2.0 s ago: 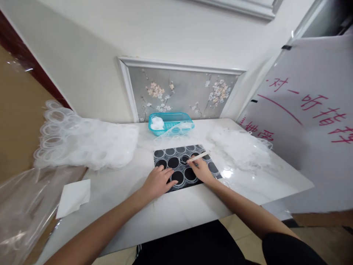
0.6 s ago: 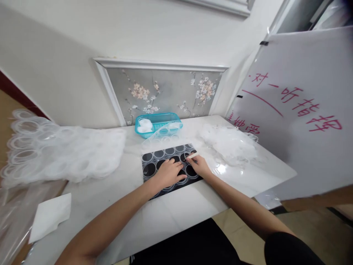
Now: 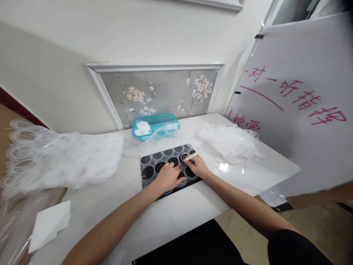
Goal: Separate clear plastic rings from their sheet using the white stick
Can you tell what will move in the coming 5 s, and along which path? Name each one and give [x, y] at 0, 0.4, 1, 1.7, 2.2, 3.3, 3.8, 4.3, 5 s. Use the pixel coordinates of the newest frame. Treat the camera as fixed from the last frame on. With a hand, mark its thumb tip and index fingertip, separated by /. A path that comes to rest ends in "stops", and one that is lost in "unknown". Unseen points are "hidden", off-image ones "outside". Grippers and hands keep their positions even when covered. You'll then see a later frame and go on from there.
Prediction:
white stick: [190, 157] [184, 165] [204, 150] [200, 154] [204, 136] [205, 146] [204, 148] [207, 147] [205, 149]
left hand: [186, 179]/[183, 170] [186, 179]/[181, 173] [197, 174]/[194, 166] [198, 174]/[192, 168] [198, 171]/[190, 167] [201, 175]/[196, 164] stops
right hand: [185, 160]/[185, 164] [186, 161]/[182, 160] [195, 155]/[194, 159] [196, 155]/[194, 159] [203, 139]/[201, 140] [196, 153]/[197, 158] stops

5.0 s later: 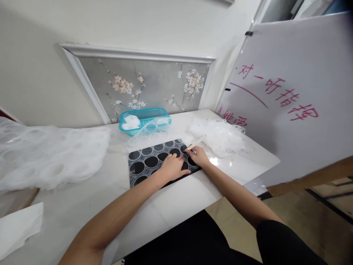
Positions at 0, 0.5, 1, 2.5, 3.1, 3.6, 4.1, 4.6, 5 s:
white stick: [195, 144] [219, 111] [187, 104] [181, 112] [181, 113] [181, 114] [173, 123] stops
clear plastic rings: hidden hidden [163, 133] [155, 133] [154, 134] stops
left hand: [190, 171]/[185, 161] [188, 172]/[185, 161] [138, 125]/[158, 130] [141, 128]/[146, 135] [138, 127]/[144, 134] [137, 127]/[143, 135] [140, 128]/[145, 134] [133, 124]/[142, 133] [133, 126]/[143, 135]
right hand: [186, 150]/[186, 152] [201, 117]/[198, 119] [177, 110]/[176, 119] [174, 116]/[175, 122] [174, 117]/[174, 122] [174, 118]/[175, 122] [172, 122]/[172, 122] stops

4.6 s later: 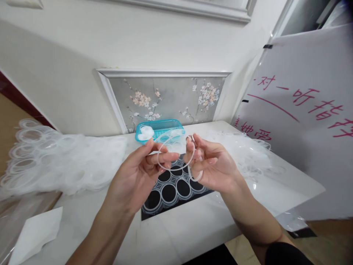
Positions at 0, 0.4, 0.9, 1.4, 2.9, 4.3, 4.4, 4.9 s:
white stick: [192, 138] [190, 139] [190, 131] [217, 170] [257, 141] [221, 175] [222, 176] [254, 146]
clear plastic ring sheet: [176, 185] [176, 185] [176, 185] [176, 185] [173, 180] [172, 177] stops
left hand: [153, 140]/[161, 150] [153, 142]/[162, 152] [162, 140]/[165, 136] [211, 204]/[208, 188] [219, 222]/[210, 190] [215, 211]/[209, 191] stops
right hand: [190, 136]/[190, 139] [189, 136]/[189, 140] [194, 127]/[188, 133] [209, 171]/[209, 176] [233, 151]/[229, 151] [211, 177]/[214, 185] [211, 177]/[214, 187] [232, 153]/[227, 154]

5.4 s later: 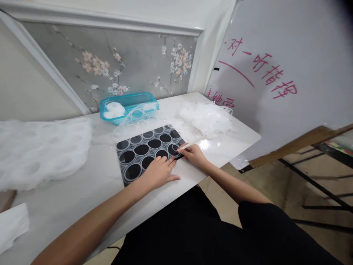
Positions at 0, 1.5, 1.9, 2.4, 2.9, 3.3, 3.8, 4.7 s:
white stick: [189, 145] [212, 107] [177, 108] [158, 98] [145, 111] [143, 153] [142, 156] [146, 167]
clear plastic rings: hidden hidden [173, 137] [151, 122] [136, 137] hidden hidden hidden
left hand: [179, 178]/[177, 163] [178, 174]/[178, 166] [151, 133]/[146, 122] [129, 127]/[131, 130] [131, 131]/[126, 133] [130, 179]/[128, 181] [140, 196]/[139, 185] [141, 194]/[140, 184]
right hand: [178, 150]/[179, 154] [194, 114]/[191, 116] [162, 118]/[163, 121] [142, 107]/[144, 112] [138, 116]/[137, 120] [133, 169]/[135, 169] [134, 176]/[135, 177] [134, 161]/[130, 163]

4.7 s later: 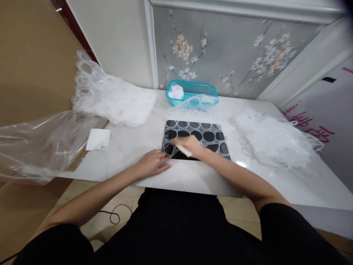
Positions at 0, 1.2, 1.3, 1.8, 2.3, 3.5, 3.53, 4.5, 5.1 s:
white stick: [183, 149] [201, 145] [201, 146] [201, 145] [202, 146] [213, 152] [213, 152] [255, 107] [319, 68]
clear plastic ring sheet: [194, 139] [192, 140] [192, 140] [192, 140] [192, 140] [192, 140] [192, 140] [193, 140] [187, 142]
left hand: [171, 167]/[172, 159] [185, 176]/[183, 165] [186, 178]/[185, 167] [186, 174]/[182, 160] [187, 174]/[183, 163] [192, 173]/[193, 162] [193, 173]/[194, 162] [200, 170]/[199, 161] [176, 114]/[169, 111]
right hand: [176, 139]/[172, 139] [185, 153]/[184, 154] [185, 153]/[183, 155] [185, 153]/[184, 155] [186, 153]/[183, 155] [200, 155]/[198, 157] [200, 155]/[198, 157] [234, 101]/[231, 104] [330, 63]/[305, 64]

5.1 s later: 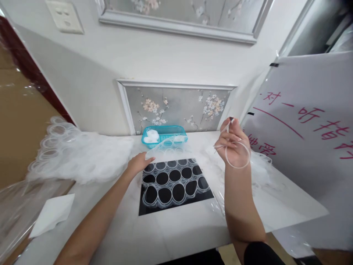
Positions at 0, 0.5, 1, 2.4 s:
white stick: [231, 122] [194, 136] [183, 140] [181, 140]
clear plastic rings: [237, 154] [180, 166] [177, 162] [168, 162]
left hand: [154, 158]/[148, 154] [169, 162]/[165, 147] [166, 158]/[167, 162] [163, 161]/[167, 160]
right hand: [234, 119]/[223, 121] [178, 148]/[178, 153] [170, 151]/[171, 156] [170, 151]/[166, 152]

